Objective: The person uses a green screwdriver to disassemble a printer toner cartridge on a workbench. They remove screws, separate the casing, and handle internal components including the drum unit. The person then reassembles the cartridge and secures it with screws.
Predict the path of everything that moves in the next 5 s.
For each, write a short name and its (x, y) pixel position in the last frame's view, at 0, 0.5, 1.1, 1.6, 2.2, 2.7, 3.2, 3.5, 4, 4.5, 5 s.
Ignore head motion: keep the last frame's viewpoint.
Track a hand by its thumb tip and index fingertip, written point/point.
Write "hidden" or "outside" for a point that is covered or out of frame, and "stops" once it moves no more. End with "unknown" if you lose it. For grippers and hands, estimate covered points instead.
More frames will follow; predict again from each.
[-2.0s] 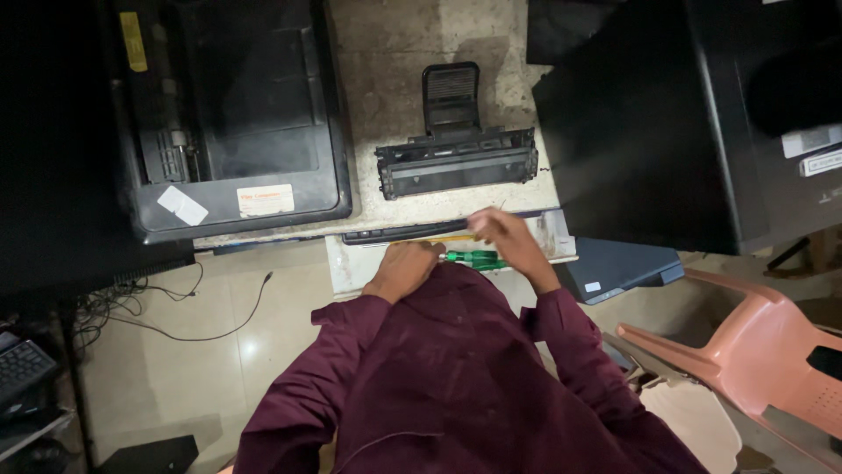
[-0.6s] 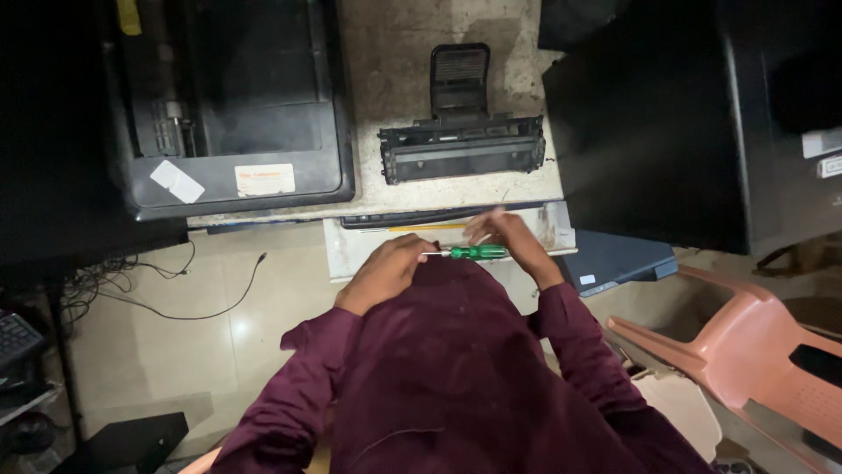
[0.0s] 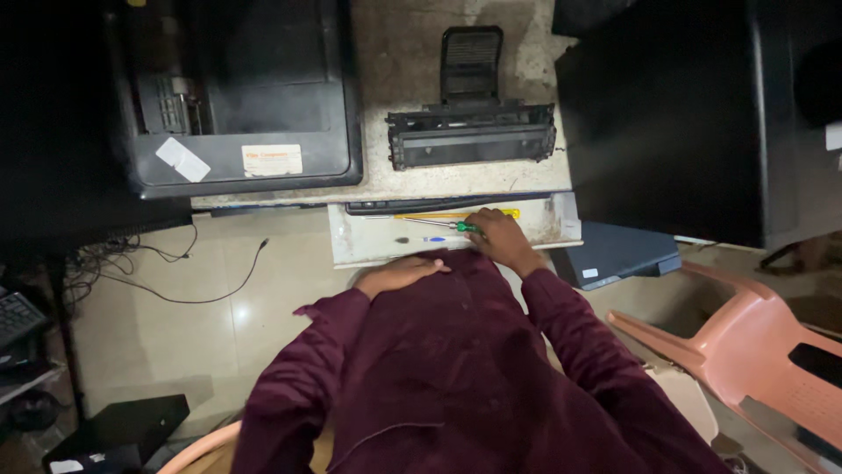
long black cartridge cover with metal blade: (472, 147) (472, 147) (472, 147) (472, 146) (473, 147) (463, 148) (462, 149) (463, 147) (461, 132) stops
left hand: (442, 263)/(447, 268) (419, 262)/(414, 273) (412, 200)/(411, 187) (434, 167)/(434, 126) (436, 169)/(432, 125) (423, 159)/(430, 119) (434, 209)/(433, 187) (442, 186)/(440, 169) (446, 177)/(441, 151) (448, 201)/(444, 158) (444, 199)/(444, 154)
right hand: (469, 235)/(468, 222) (466, 225)/(467, 221) (508, 171)/(522, 142) (498, 163)/(503, 122) (498, 170)/(501, 124) (486, 170)/(487, 124) (488, 171)/(488, 126) (488, 170)/(487, 124) (490, 160)/(483, 121) (485, 164)/(474, 120) (478, 162)/(477, 114)

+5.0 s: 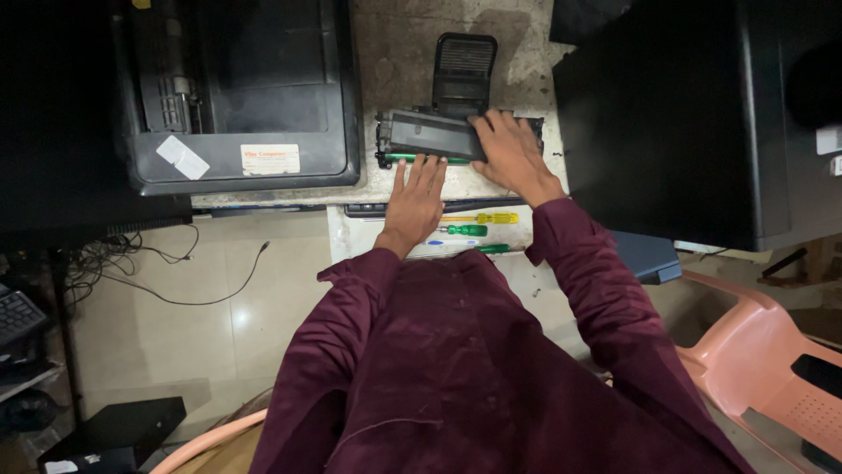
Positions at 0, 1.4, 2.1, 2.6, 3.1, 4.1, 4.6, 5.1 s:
long black cartridge cover with metal blade: (458, 138) (460, 135) (456, 146) (458, 154) (457, 143) (458, 112) (457, 148) (456, 148)
right hand: (475, 166)/(475, 120) (535, 116)/(534, 97) (478, 171)/(473, 126) (472, 176)/(469, 131) (474, 168)/(470, 123) (471, 145)/(483, 95) (478, 170)/(469, 124) (472, 171)/(465, 126)

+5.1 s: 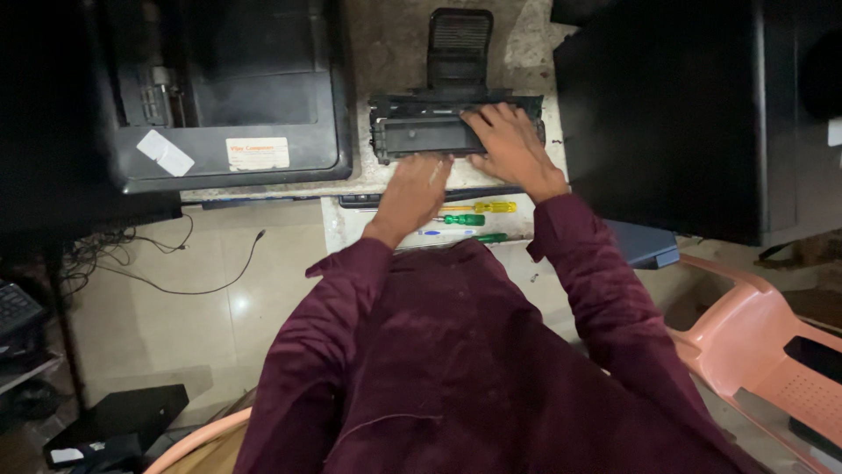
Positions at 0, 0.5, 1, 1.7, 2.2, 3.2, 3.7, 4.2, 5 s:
left hand: (443, 191)/(451, 158) (459, 158)/(465, 111) (462, 159)/(465, 116) (460, 158)/(464, 117) (458, 158)/(464, 115) (459, 162)/(462, 105) (461, 163)/(460, 104) (459, 162)/(461, 101) (452, 164)/(460, 120)
right hand: (472, 161)/(465, 115) (564, 118)/(561, 101) (560, 130)/(542, 109) (517, 159)/(540, 115) (517, 161)/(533, 113) (524, 164)/(528, 114) (524, 166)/(527, 118) (522, 165)/(524, 117) (527, 176)/(528, 175)

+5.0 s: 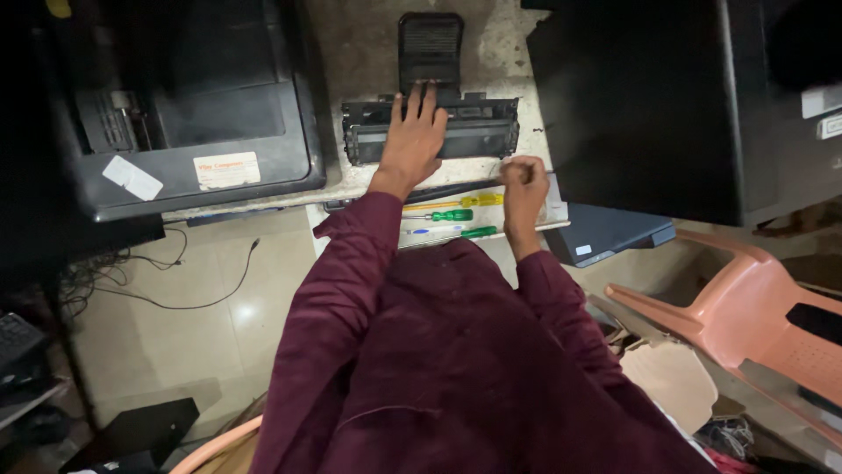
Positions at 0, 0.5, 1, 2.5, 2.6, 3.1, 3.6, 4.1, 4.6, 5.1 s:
toner cartridge body with handle and green drum: (439, 111) (433, 114) (421, 112) (425, 115) (424, 115) (423, 114) (423, 113) (430, 117) (425, 121) (439, 120)
long black cartridge cover with metal blade: (442, 144) (430, 144) (419, 143) (415, 146) (414, 147) (413, 144) (413, 145) (430, 148) (428, 152) (465, 136)
left hand: (434, 160)/(438, 115) (484, 149)/(497, 107) (487, 160)/(501, 110) (457, 153)/(471, 119) (457, 153)/(471, 117) (455, 159)/(468, 116) (458, 160)/(468, 116) (449, 146)/(424, 102) (401, 128)/(386, 106) (413, 175)/(403, 160)
right hand: (512, 165)/(513, 163) (526, 115)/(524, 104) (508, 113)/(505, 100) (481, 162)/(486, 116) (481, 166)/(485, 117) (484, 164)/(486, 122) (485, 167)/(487, 123) (456, 190)/(458, 182) (451, 141)/(446, 158) (449, 122)/(459, 112)

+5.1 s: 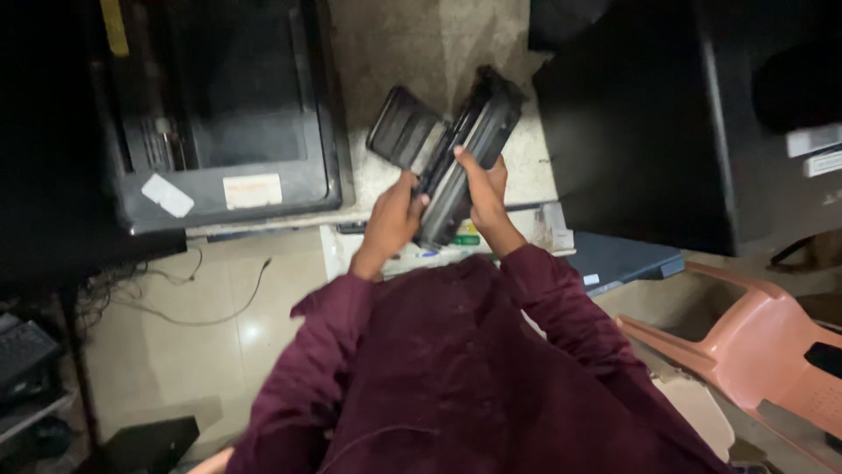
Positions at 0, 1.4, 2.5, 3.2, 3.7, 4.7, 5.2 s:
toner cartridge body with handle and green drum: (450, 149) (435, 213) (428, 214) (420, 216) (426, 220) (440, 220) (465, 200)
long black cartridge cover with metal blade: (474, 165) (490, 200) (490, 210) (485, 212) (494, 230) (543, 202) (518, 196)
left hand: (424, 199)/(415, 185) (448, 205)/(441, 140) (459, 237)/(447, 148) (450, 240)/(436, 152) (456, 242)/(444, 155) (397, 168)/(427, 115) (411, 102)/(459, 96)
right hand: (460, 151)/(469, 143) (473, 230)/(481, 174) (466, 244)/(502, 178) (461, 255)/(509, 186) (476, 268)/(478, 187) (525, 196)/(522, 175) (528, 203)/(500, 174)

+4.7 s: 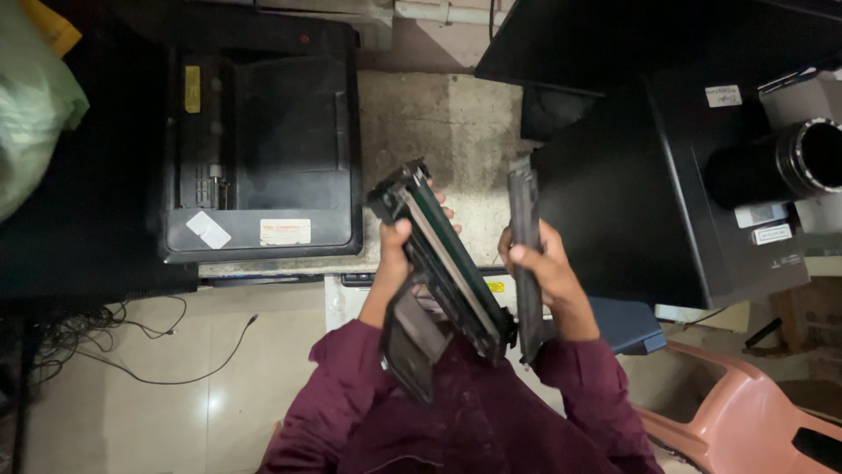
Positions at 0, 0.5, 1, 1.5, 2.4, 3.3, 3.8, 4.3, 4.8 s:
toner cartridge body with handle and green drum: (439, 267) (469, 255) (497, 257) (534, 243) (468, 230) (498, 243) stops
long black cartridge cover with metal blade: (526, 255) (501, 258) (506, 272) (523, 267) (553, 321) (547, 276) (510, 218) (487, 214) (487, 209)
left hand: (406, 219)/(429, 182) (416, 171)/(454, 169) (434, 173)/(464, 180) (444, 243)/(437, 201) (443, 179)/(437, 178) (496, 197)/(490, 172) (491, 254)/(469, 183) (452, 264)/(432, 178) (455, 267)/(436, 190)
right hand: (510, 251)/(506, 235) (511, 263)/(485, 239) (509, 280)/(486, 243) (518, 269)/(502, 234) (550, 307)/(549, 300) (536, 266)/(543, 248) (484, 247)/(485, 223) (610, 254)/(633, 246) (616, 246)/(632, 239)

